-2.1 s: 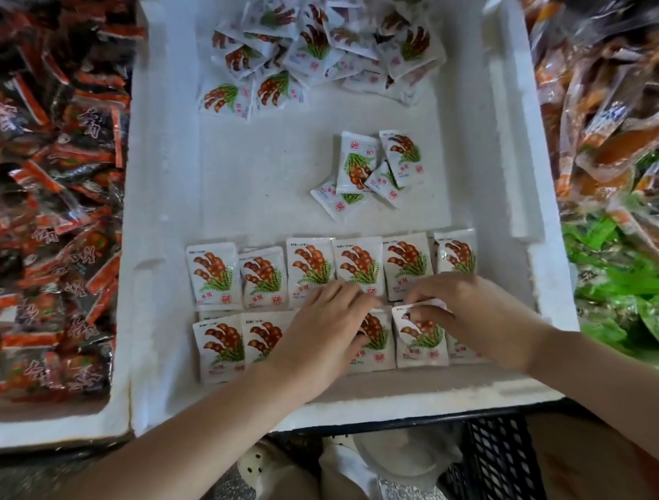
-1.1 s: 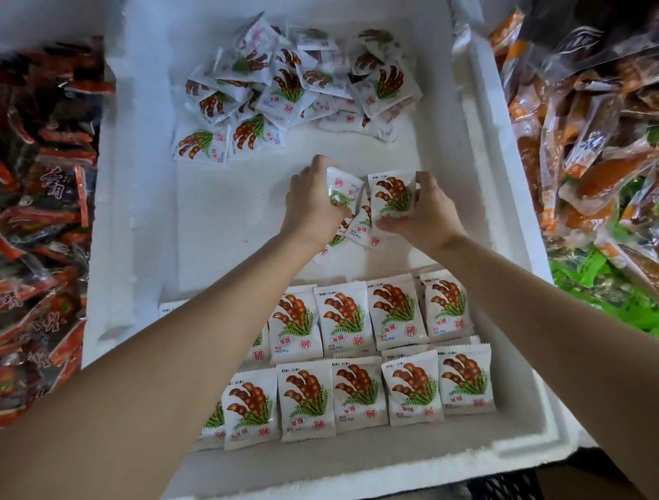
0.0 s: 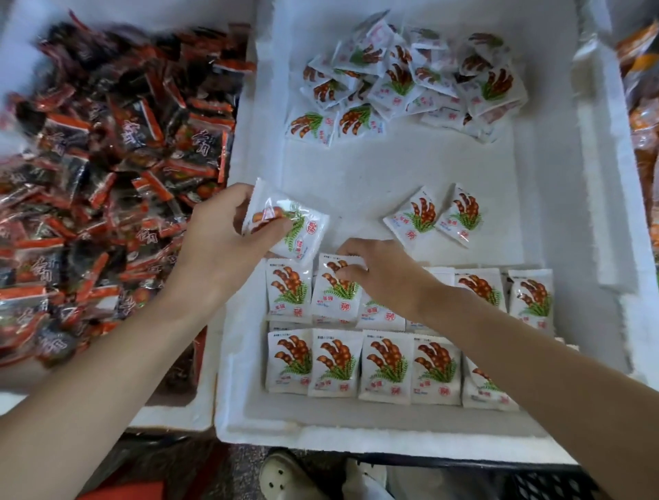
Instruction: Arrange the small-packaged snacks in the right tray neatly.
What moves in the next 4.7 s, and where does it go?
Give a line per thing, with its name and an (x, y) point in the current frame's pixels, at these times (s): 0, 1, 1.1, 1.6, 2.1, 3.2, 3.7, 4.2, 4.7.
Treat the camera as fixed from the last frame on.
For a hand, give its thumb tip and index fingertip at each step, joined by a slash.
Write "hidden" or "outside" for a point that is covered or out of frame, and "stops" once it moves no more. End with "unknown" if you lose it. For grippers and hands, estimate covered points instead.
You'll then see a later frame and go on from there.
white tamarind snack packet: (285, 220) (336, 302) (339, 302) (334, 292) stops
white tamarind snack packet: (338, 287) (392, 270) (387, 278) (425, 290) (428, 299) hidden (428, 295) stops
white tamarind snack packet: (414, 216) (414, 216) (414, 216) (414, 216) (414, 216) (408, 247) (390, 361) (389, 370) (386, 365)
white tamarind snack packet: (460, 214) (460, 214) (460, 214) (460, 214) (460, 214) (466, 274) (442, 372) (441, 376) (441, 370)
left hand: (288, 219)/(284, 209) (349, 284)/(352, 254) (350, 284)/(351, 262) (331, 258)/(334, 259) (353, 249)/(353, 241) (415, 243)/(411, 234) (401, 353)/(407, 331) (403, 352)/(415, 323) (371, 163)/(370, 133)
right hand: (336, 264)/(331, 253) (383, 274)/(394, 250) (381, 276)/(383, 257) (416, 266)/(414, 266) (439, 264)/(430, 237) (459, 254)/(457, 257) (429, 337)/(414, 326) (436, 359)/(424, 346) (469, 165)/(481, 120)

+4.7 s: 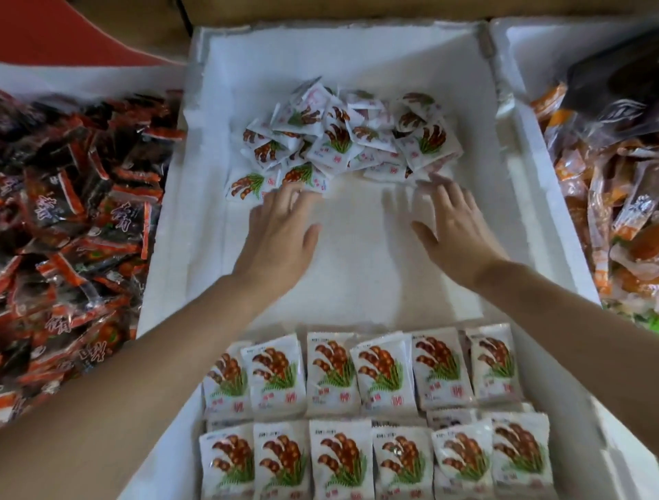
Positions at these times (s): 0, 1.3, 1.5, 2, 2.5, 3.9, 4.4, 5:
pile of white snack packets: (345, 139) (353, 205) (350, 204) (349, 211) (348, 262) (346, 254) stops
white tamarind snack packet: hidden hidden hidden hidden hidden (333, 285) (283, 337) (220, 462)
white tamarind snack packet: hidden hidden hidden hidden hidden (302, 313) (223, 311) (98, 375)
left hand: (315, 222)/(311, 190) (335, 135)/(319, 86) (352, 125)/(319, 72) (356, 150)/(347, 104) (335, 230)/(325, 191) (304, 267)/(318, 259) (242, 310)/(242, 278) (119, 380)/(115, 336)
right hand: (414, 217)/(420, 173) (393, 133)/(418, 95) (375, 122)/(408, 84) (359, 150)/(364, 116) (366, 217)/(363, 186) (327, 290)/(306, 262) (272, 337)/(294, 320) (204, 423)/(209, 400)

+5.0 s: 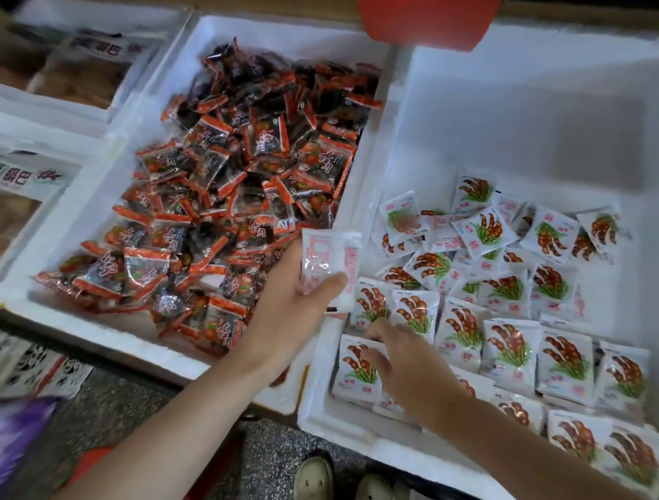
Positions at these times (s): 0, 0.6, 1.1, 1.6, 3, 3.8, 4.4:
white tamarind snack packet: (329, 268) (422, 313) (539, 317) (640, 358) (628, 396) stops
white tamarind snack packet: (485, 231) (485, 231) (485, 231) (485, 231) (493, 230) (470, 327) (467, 336)
white tamarind snack packet: (552, 287) (552, 287) (552, 287) (552, 287) (551, 279) (559, 359) (570, 357)
left hand: (342, 276)/(348, 245) (421, 323)/(438, 303) (524, 327)/(525, 312) (634, 356)/(620, 354) (489, 240)/(487, 197) (480, 334)/(494, 318) (483, 304)/(493, 274)
right hand: (360, 335)/(360, 321) (442, 324)/(448, 300) (593, 302)/(547, 331) (615, 374)/(644, 317) (534, 293)/(563, 251) (579, 333)/(565, 326) (569, 322)/(573, 268)

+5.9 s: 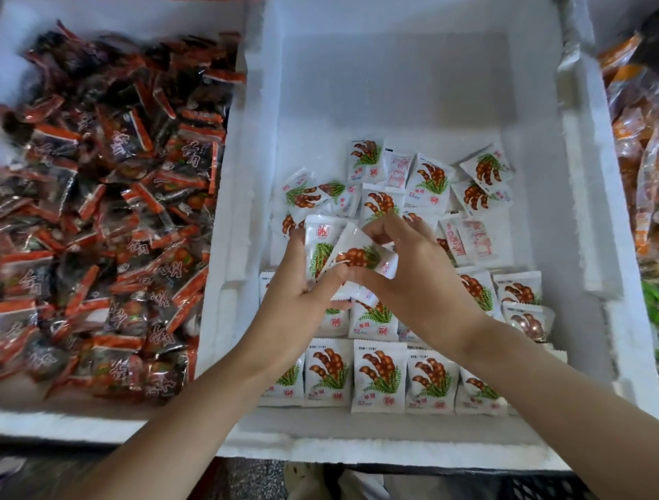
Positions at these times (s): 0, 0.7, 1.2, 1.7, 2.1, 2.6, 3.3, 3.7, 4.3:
white tamarind snack packet: (360, 260) (284, 298) (283, 303) (283, 309) (283, 314) stops
white tamarind snack packet: (323, 245) (191, 267) (247, 311) (334, 270) (319, 302) (326, 324) stops
white tamarind snack packet: hidden hidden hidden hidden hidden hidden (307, 192) (320, 187) (314, 318)
white tamarind snack packet: (381, 205) (381, 205) (381, 205) (381, 205) (381, 205) (381, 205) (390, 208) (404, 214) (380, 380)
left hand: (346, 257)/(319, 206) (206, 269)/(204, 244) (262, 319)/(251, 305) (293, 280)/(298, 243) (263, 314)/(288, 274) (308, 247)/(320, 224) (318, 203)/(289, 160) (333, 190)/(321, 173) (325, 315)/(326, 294)
right hand: (336, 266)/(355, 232) (278, 286)/(275, 266) (274, 322)/(243, 257) (321, 269)/(328, 247) (312, 285)/(304, 274) (339, 255)/(337, 220) (376, 217)/(393, 183) (402, 201)/(404, 195) (368, 354)/(359, 337)

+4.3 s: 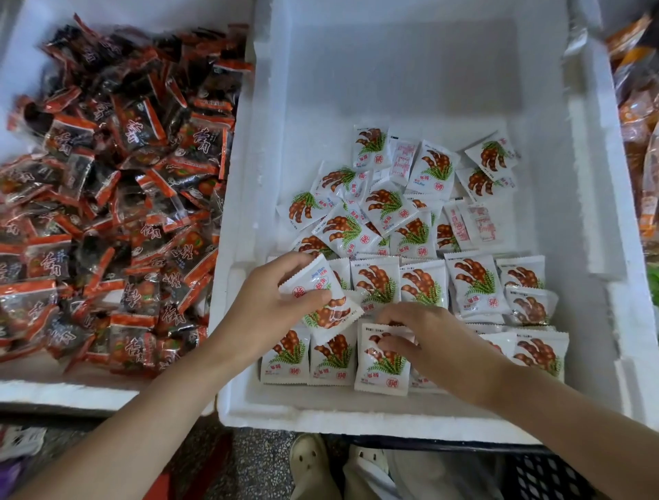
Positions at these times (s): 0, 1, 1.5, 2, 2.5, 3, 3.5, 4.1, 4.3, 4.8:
white tamarind snack packet: (321, 297) (453, 341) (439, 367) stops
white tamarind snack packet: (387, 205) (387, 205) (387, 205) (391, 212) (390, 177) (330, 281) (333, 355) stops
white tamarind snack packet: (413, 234) (413, 234) (413, 234) (413, 232) (444, 200) (448, 255) (449, 275) (557, 354) (546, 369) (546, 364)
left hand: (332, 292)/(333, 273) (402, 372)/(408, 303) (401, 377)/(400, 321) (395, 219)/(412, 182) (399, 180)/(383, 170) (338, 268)/(334, 259) (345, 341)/(352, 331) (464, 354)/(474, 311) (468, 355)/(485, 316) (493, 293)/(497, 256)
right hand: (373, 332)/(364, 318) (447, 321)/(446, 324) (427, 338)/(421, 332) (401, 248)/(406, 192) (432, 208)/(446, 193) (441, 234)/(446, 235) (449, 252)/(451, 247) (551, 325)/(536, 311) (546, 337)/(526, 323) (522, 286)/(513, 263)

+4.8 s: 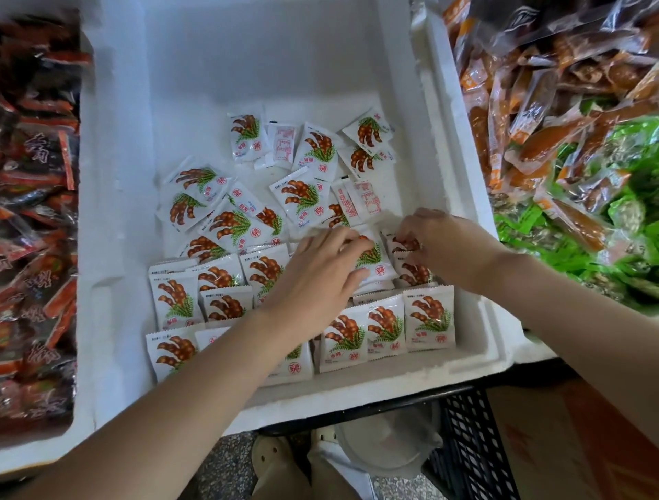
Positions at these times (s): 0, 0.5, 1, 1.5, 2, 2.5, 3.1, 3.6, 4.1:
white tamarind snack packet: (301, 196) (301, 196) (301, 196) (301, 196) (309, 200) (324, 181) (344, 204) (356, 210) (318, 265)
white tamarind snack packet: (367, 198) (367, 198) (367, 198) (367, 198) (358, 198) (383, 159) (384, 197) (412, 225) (411, 257)
left hand: (372, 261)/(375, 226) (381, 262)/(381, 211) (379, 274)/(385, 228) (381, 272)/(377, 233) (309, 201)/(297, 155) (325, 168)/(313, 157) (378, 199)/(368, 179) (372, 205)/(374, 183) (335, 263)/(342, 241)
right hand: (404, 250)/(396, 230) (412, 254)/(406, 249) (404, 225)/(400, 227) (411, 229)/(398, 226) (346, 206)/(363, 168) (376, 151)/(389, 167) (364, 220)/(384, 164) (411, 205)/(417, 199) (425, 223)/(408, 219)

